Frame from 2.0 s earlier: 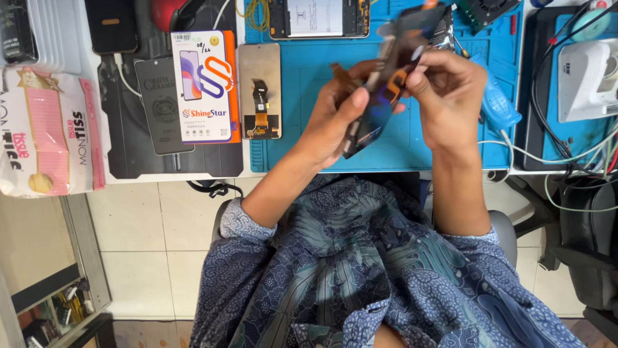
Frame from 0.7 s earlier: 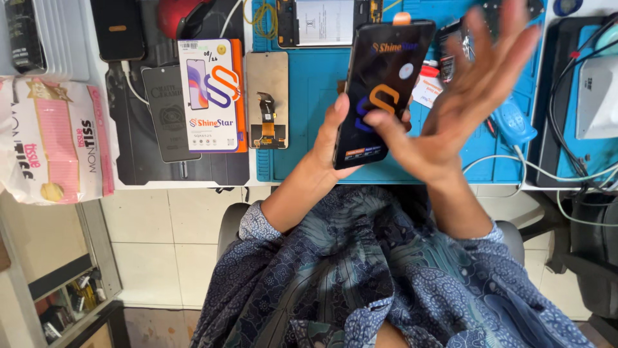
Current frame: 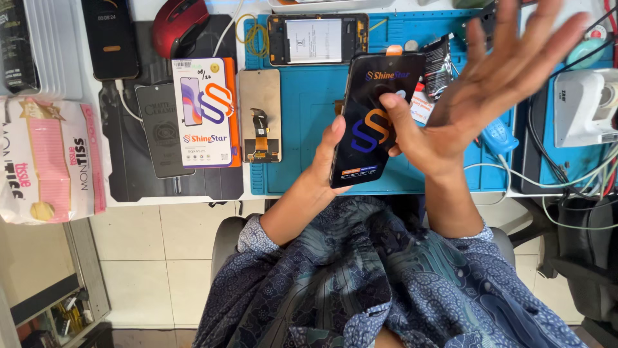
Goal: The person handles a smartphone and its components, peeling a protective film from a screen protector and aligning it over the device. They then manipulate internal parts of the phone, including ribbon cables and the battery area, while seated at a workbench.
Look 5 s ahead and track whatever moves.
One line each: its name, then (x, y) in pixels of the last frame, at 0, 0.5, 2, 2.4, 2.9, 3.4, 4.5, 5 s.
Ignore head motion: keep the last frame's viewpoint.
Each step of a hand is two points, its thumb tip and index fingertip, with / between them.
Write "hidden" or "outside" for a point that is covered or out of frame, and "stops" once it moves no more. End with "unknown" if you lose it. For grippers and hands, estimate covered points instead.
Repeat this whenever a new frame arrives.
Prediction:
smartphone with ShineStar screen and open back: (375, 118) (386, 120) (396, 125) (390, 122) (382, 122) (373, 123) (366, 115) (365, 117)
left hand: (335, 116)/(382, 111) (346, 114)/(394, 117) (360, 113)/(407, 121) (355, 111)/(398, 119) (344, 114)/(392, 116) (338, 128)/(368, 90) (356, 102)/(350, 90) (362, 105)/(354, 94)
right hand: (374, 115)/(534, 62) (390, 113)/(563, 55) (399, 110)/(557, 49) (401, 106)/(551, 31) (375, 140)/(495, 60) (412, 93)/(415, 77) (373, 101)/(386, 88) (364, 108)/(383, 93)

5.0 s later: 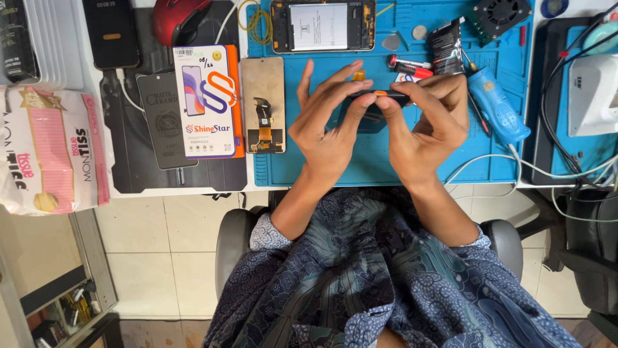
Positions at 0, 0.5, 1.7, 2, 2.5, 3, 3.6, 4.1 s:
smartphone with ShineStar screen and open back: (375, 108) (372, 111) (367, 94) (368, 92) (370, 96) (374, 104) (372, 111) (372, 109)
left hand: (371, 95)/(363, 84) (358, 106)/(362, 89) (348, 136)/(349, 54) (351, 132)/(351, 48) (357, 135)/(356, 50) (346, 122)/(359, 67) (357, 93)/(351, 86) (357, 97)/(350, 90)
right hand: (373, 98)/(394, 82) (390, 100)/(397, 88) (364, 129)/(403, 51) (360, 130)/(409, 47) (361, 131)/(413, 53) (385, 121)/(408, 73) (406, 91)/(412, 85) (403, 91)/(413, 85)

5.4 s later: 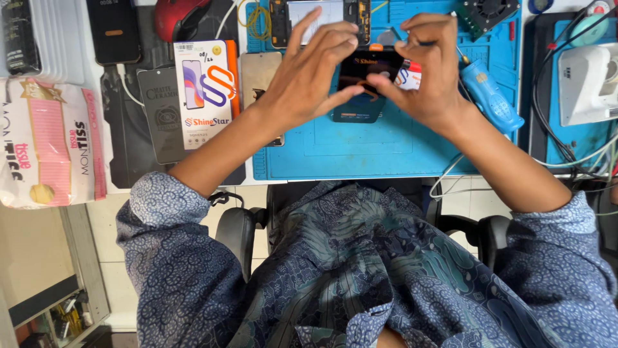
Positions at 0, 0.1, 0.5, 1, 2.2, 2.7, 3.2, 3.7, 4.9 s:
smartphone with ShineStar screen and open back: (366, 85) (367, 87) (364, 84) (365, 93) (358, 93) (364, 80) (364, 79) (360, 95) (364, 111)
left hand: (357, 92)/(353, 45) (355, 108)/(351, 51) (350, 109)/(347, 48) (352, 117)/(352, 64) (349, 73)/(339, 67) (338, 99)/(347, 38) (337, 130)/(347, 33) (390, 109)/(345, 61) (345, 142)/(321, 81)
right hand: (371, 82)/(402, 43) (363, 99)/(399, 50) (362, 106)/(393, 49) (357, 108)/(395, 68) (381, 70)/(399, 66) (379, 96)/(398, 36) (371, 127)/(401, 39) (356, 147)/(389, 87) (388, 144)/(425, 71)

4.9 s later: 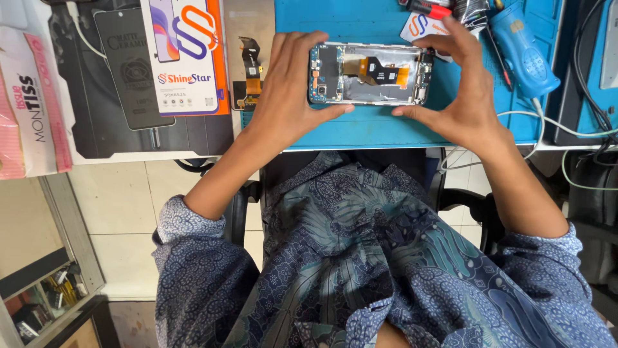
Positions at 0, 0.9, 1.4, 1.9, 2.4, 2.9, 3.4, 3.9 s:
smartphone with ShineStar screen and open back: (370, 74) (365, 87) stops
left hand: (346, 109)/(322, 35) (350, 116)/(337, 49) (357, 79)/(357, 59) (351, 89)/(348, 77) (346, 81)/(344, 74) (342, 76)/(341, 71) (333, 77)/(342, 66) (313, 93)/(333, 80)
right hand: (394, 114)/(449, 26) (406, 82)/(400, 72) (404, 84)/(402, 73) (398, 75)/(404, 66) (402, 54)/(410, 52) (399, 60)/(394, 58) (387, 89)/(378, 71) (376, 100)/(378, 77)

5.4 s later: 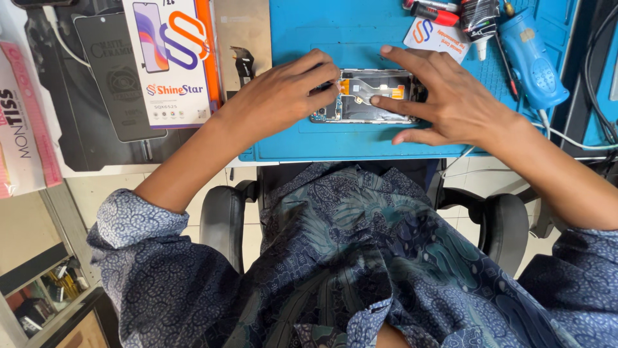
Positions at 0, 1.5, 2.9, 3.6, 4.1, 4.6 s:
left hand: (313, 103)/(328, 91) (314, 97)/(330, 86) (343, 101)/(332, 96) (344, 117)/(333, 91) (337, 107)/(333, 95) (336, 111)/(332, 94)
right hand: (394, 144)/(376, 101) (382, 100)/(371, 85) (393, 89)/(357, 83) (386, 91)/(357, 87) (379, 96)/(352, 91) (381, 97)/(355, 86)

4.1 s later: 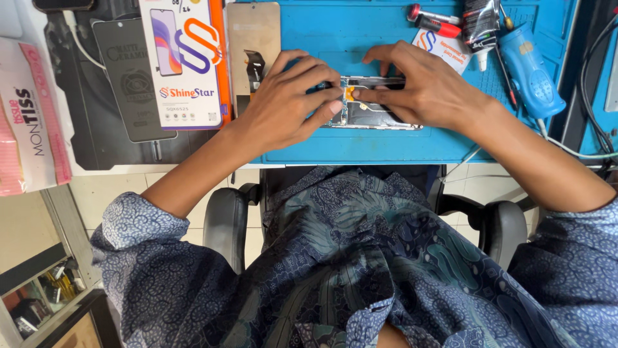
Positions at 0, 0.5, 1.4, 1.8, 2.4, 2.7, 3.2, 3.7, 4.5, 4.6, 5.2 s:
left hand: (340, 109)/(337, 99) (339, 114)/(336, 97) (339, 107)/(342, 96) (333, 108)/(339, 94) (330, 85)/(327, 76) (330, 88)/(326, 82) (333, 101)/(330, 90) (326, 106)/(337, 91) (335, 95)/(337, 90) (337, 93)/(336, 88) (338, 89)/(336, 82)
right hand: (380, 101)/(355, 94) (382, 101)/(358, 90) (355, 101)/(356, 83) (353, 101)/(352, 85) (352, 101)/(345, 87) (353, 91)/(346, 85) (366, 94)/(362, 86) (351, 91)/(344, 73) (352, 108)/(353, 89) (352, 107)/(351, 89) (352, 103)/(350, 90)

